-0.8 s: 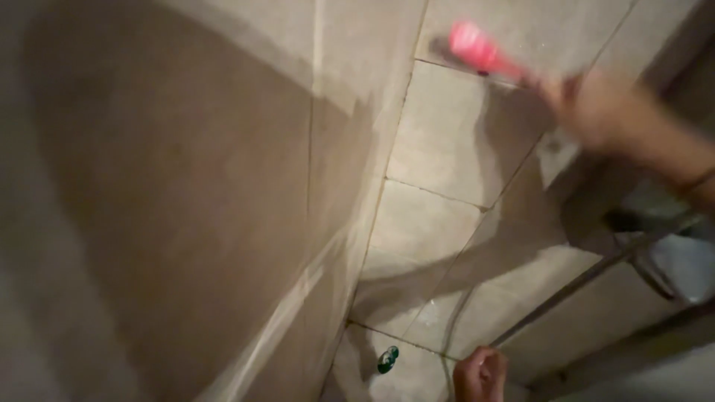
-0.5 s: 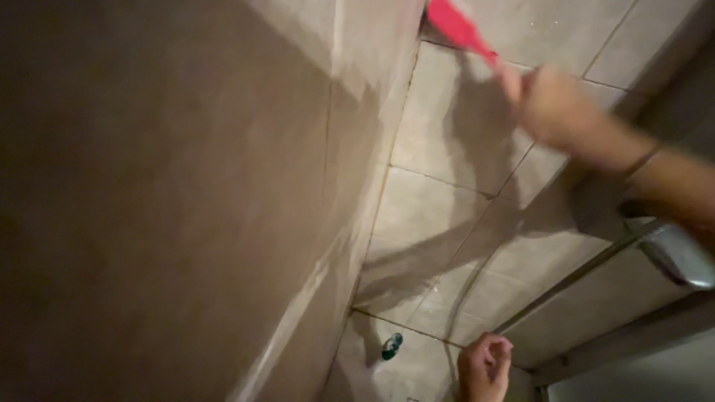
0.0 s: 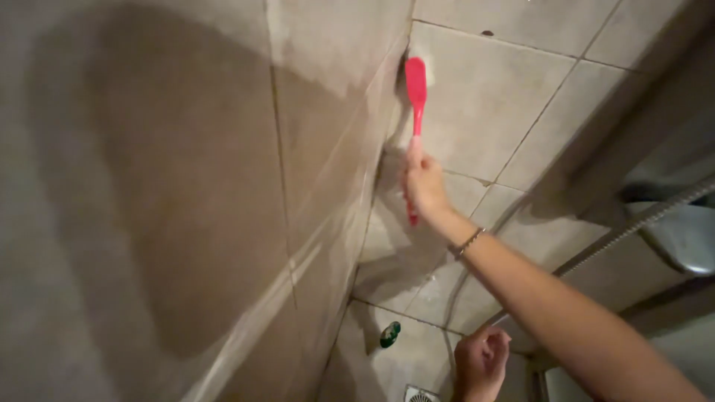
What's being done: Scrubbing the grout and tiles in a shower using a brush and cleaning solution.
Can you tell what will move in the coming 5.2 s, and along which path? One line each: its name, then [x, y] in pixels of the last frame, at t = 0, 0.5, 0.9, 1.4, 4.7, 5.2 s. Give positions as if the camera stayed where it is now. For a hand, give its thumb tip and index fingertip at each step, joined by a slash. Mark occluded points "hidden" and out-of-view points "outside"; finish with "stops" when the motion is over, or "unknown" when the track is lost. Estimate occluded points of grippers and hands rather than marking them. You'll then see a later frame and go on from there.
red long-handled scrub brush: [417, 134] [486, 126] [439, 106] [426, 85] [480, 222] [518, 259]
right hand: [419, 124]/[412, 160] [483, 130]/[473, 165] [445, 106]/[440, 146] [432, 91]/[423, 129] [482, 224]/[472, 238] [512, 251]/[496, 272]

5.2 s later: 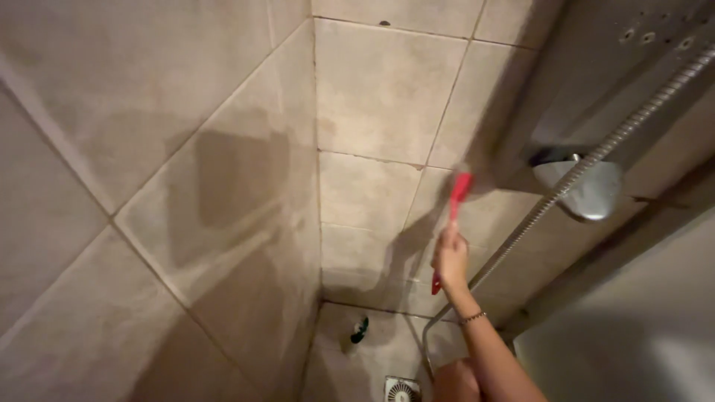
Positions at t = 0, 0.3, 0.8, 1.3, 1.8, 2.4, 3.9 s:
red long-handled scrub brush: [451, 228] [424, 216] [464, 309] [403, 218] [394, 199] [377, 191] [447, 105]
right hand: [444, 222]/[434, 244] [427, 216]/[423, 238] [467, 302]/[450, 317] [408, 368]/[398, 378] outside [454, 371]/[435, 385] [398, 366]/[403, 364]

